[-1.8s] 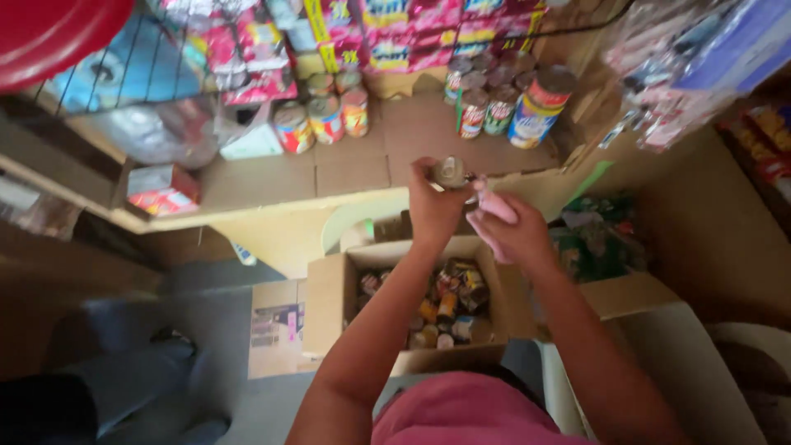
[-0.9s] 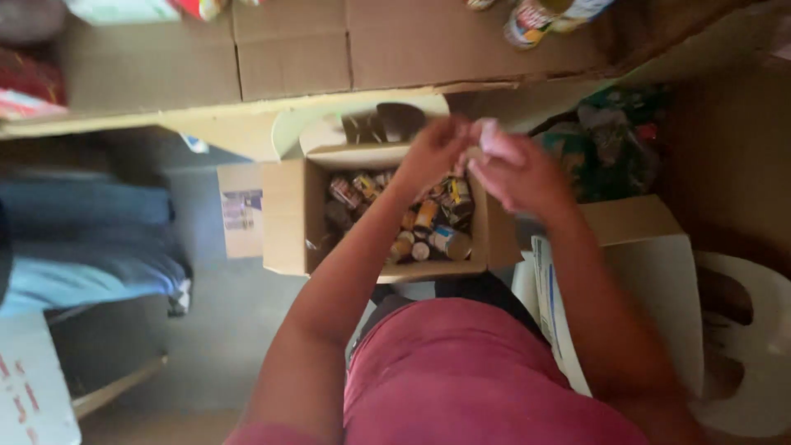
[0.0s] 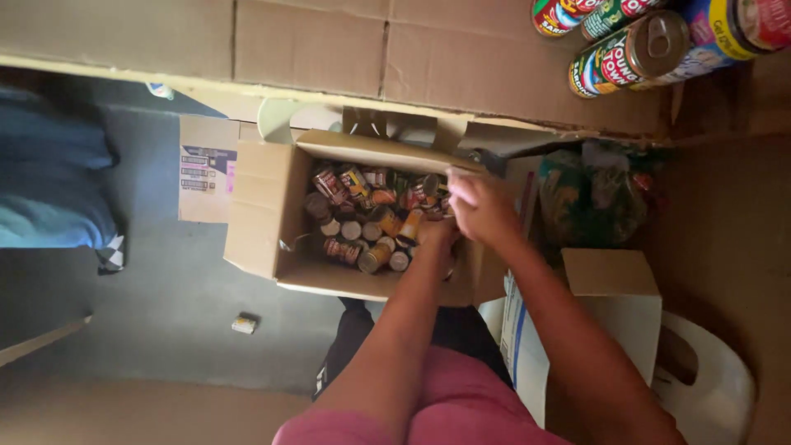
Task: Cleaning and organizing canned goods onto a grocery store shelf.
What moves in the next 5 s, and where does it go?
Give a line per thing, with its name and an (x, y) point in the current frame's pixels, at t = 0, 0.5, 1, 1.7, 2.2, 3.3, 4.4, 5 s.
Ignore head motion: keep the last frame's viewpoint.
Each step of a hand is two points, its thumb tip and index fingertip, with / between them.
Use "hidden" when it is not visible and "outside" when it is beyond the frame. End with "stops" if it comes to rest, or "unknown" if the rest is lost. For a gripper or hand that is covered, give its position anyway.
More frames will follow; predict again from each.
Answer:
pink cloth: (461, 188) (420, 220) (443, 227) (363, 409) outside (701, 208) (536, 27) (573, 28)
Young's Town sardine can, dark and yellow label: (624, 57) (624, 57) (624, 57) (624, 57) (624, 57) (624, 57) outside outside
Young's Town sardine can, dark and yellow label: hidden hidden (401, 291) outside outside (574, 153) outside outside
left hand: (475, 208)/(474, 206) (454, 228)/(452, 222) (417, 288)/(402, 248) outside/(343, 384) outside/(458, 406) (554, 161)/(530, 98) outside outside
right hand: (454, 200)/(456, 186) (424, 232)/(426, 208) (418, 217)/(423, 216) (405, 431)/(378, 373) outside (694, 203)/(710, 169) (529, 13)/outside outside

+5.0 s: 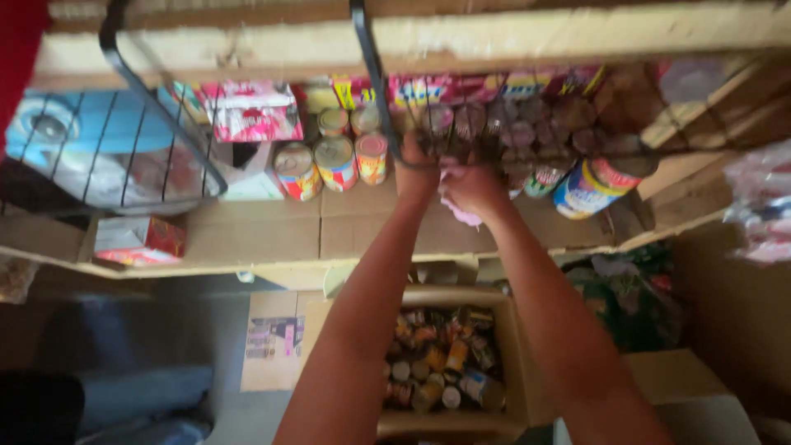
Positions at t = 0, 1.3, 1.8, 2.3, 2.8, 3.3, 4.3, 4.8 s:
pink cloth: (460, 204) (465, 364) (481, 359) (515, 408) (572, 430) (576, 383) outside outside
yellow-orange can: (456, 356) hidden (462, 371) (464, 371) (513, 440) (525, 420) hidden outside
left hand: (437, 151)/(417, 136) (455, 367)/(438, 369) (462, 383)/(466, 382) (451, 383)/(453, 358) outside/(495, 402) outside/(499, 370) outside outside
right hand: (449, 176)/(452, 161) (457, 360)/(455, 356) (468, 359)/(467, 342) (498, 395)/(491, 382) outside/(548, 399) (570, 389)/(548, 369) outside outside

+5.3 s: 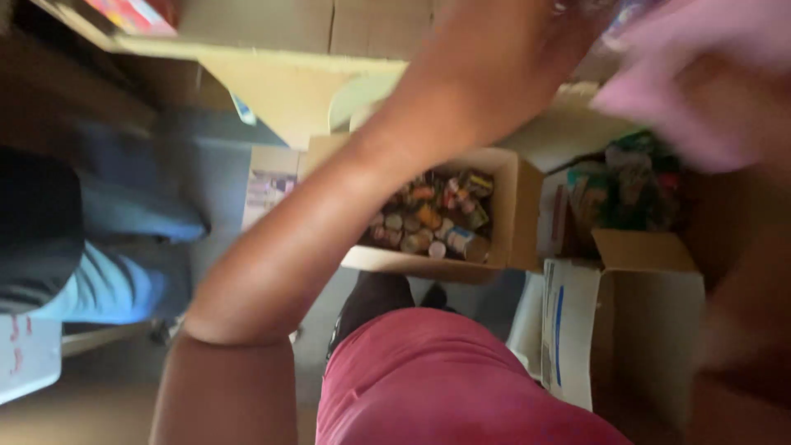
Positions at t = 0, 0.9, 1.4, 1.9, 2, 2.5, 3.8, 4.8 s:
pink cloth: (692, 87) (425, 242) (454, 241) (445, 248) (439, 247) (434, 199) (551, 232) hidden
left hand: (563, 59)/(566, 42) (417, 236)/(414, 235) (415, 243)/(406, 228) (434, 241)/(431, 231) (431, 233)/(429, 228) (424, 183)/(447, 181) (514, 268)/(501, 171) unknown
right hand: (563, 145)/(549, 82) (419, 236)/(416, 240) (453, 228)/(456, 231) (446, 238)/(444, 248) (446, 233)/(442, 241) (440, 219)/(437, 194) (554, 221)/(545, 202) unknown

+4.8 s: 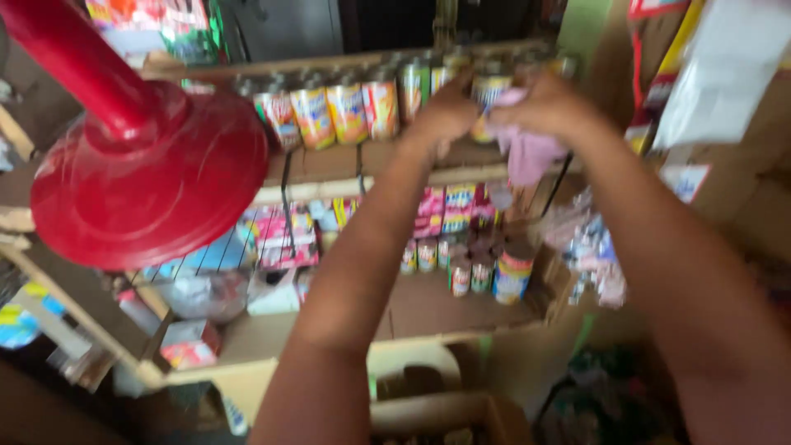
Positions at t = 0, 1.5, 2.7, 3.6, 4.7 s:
pink cloth: (529, 146) (515, 328) outside (420, 426) (472, 333)
red Young's Town sardine can: hidden hidden hidden outside (416, 322)
left hand: (479, 110)/(473, 70) (478, 303)/(477, 298) outside (408, 406)/(421, 406) (428, 317)/(406, 307)
right hand: (494, 119)/(500, 100) (505, 360)/(490, 333) outside (421, 411)/(419, 391) (475, 331)/(472, 300)

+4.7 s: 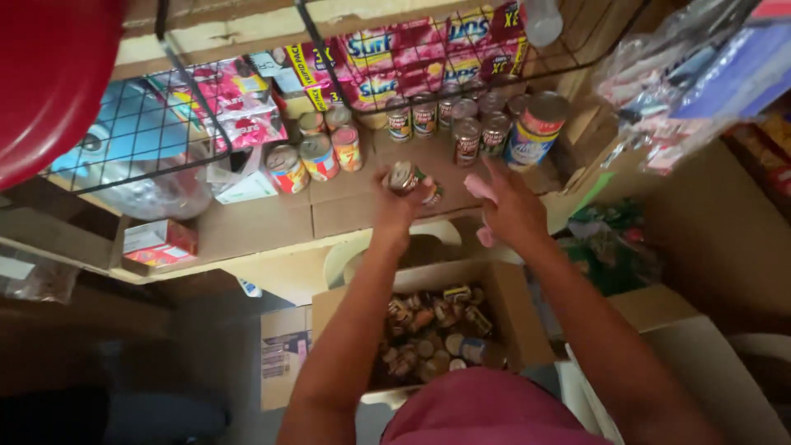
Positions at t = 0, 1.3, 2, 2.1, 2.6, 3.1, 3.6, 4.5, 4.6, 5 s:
pink cloth: (482, 200) (461, 184) (469, 306) (465, 312) (468, 278) (442, 268) (459, 259) (480, 255) (483, 256) (502, 212)
red Young's Town sardine can: (412, 184) (427, 129) stops
black and yellow sardine can: (459, 294) (459, 294) (456, 299) (456, 300) (447, 295) (432, 285) (437, 281) (450, 271) (449, 266) (486, 194)
left hand: (427, 182)/(399, 168) (429, 167)/(411, 152) (438, 311)/(445, 308) (439, 309)/(446, 305) (433, 303)/(437, 303) (453, 295)/(446, 275) (460, 297)/(431, 239) (448, 251)/(444, 242) (447, 244)/(445, 237) (486, 204)/(464, 183)
right hand: (485, 197)/(485, 159) (460, 187)/(460, 175) (468, 300)/(468, 299) (466, 301)/(462, 300) (455, 285)/(458, 276) (446, 271)/(447, 257) (458, 273)/(463, 247) (473, 249)/(466, 232) (474, 251)/(468, 236) (484, 214)/(496, 192)

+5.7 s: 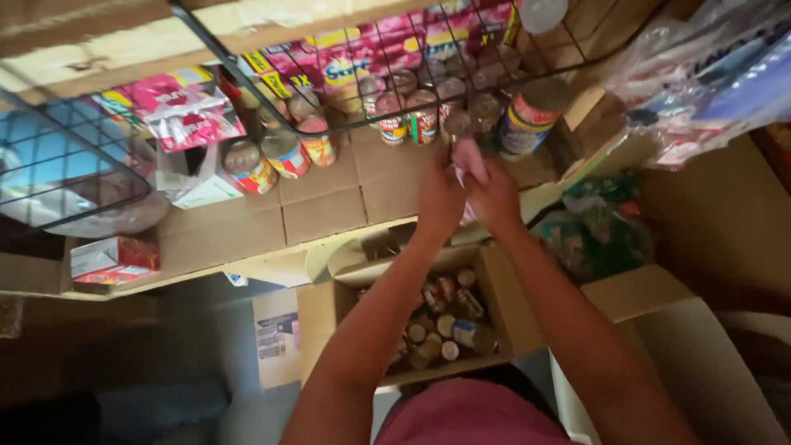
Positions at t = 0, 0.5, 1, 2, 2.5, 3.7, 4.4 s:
pink cloth: (468, 167) (476, 253) (442, 306) (430, 295) (433, 304) (419, 295) (357, 189)
black and yellow sardine can: (459, 131) (427, 195) stops
small dark-label can with silver lid: hidden hidden hidden hidden (434, 341) (346, 266) (326, 142)
left hand: (453, 173)/(447, 150) (445, 241)/(446, 225) (456, 335)/(446, 326) (435, 308)/(443, 301) (425, 316)/(437, 298) (368, 279)/(332, 244) (340, 174)/(313, 154)
right hand: (467, 177)/(474, 169) (474, 251)/(477, 240) (446, 309)/(446, 306) (423, 319)/(431, 289) (451, 320)/(452, 303) (410, 296)/(406, 266) (345, 199)/(336, 146)

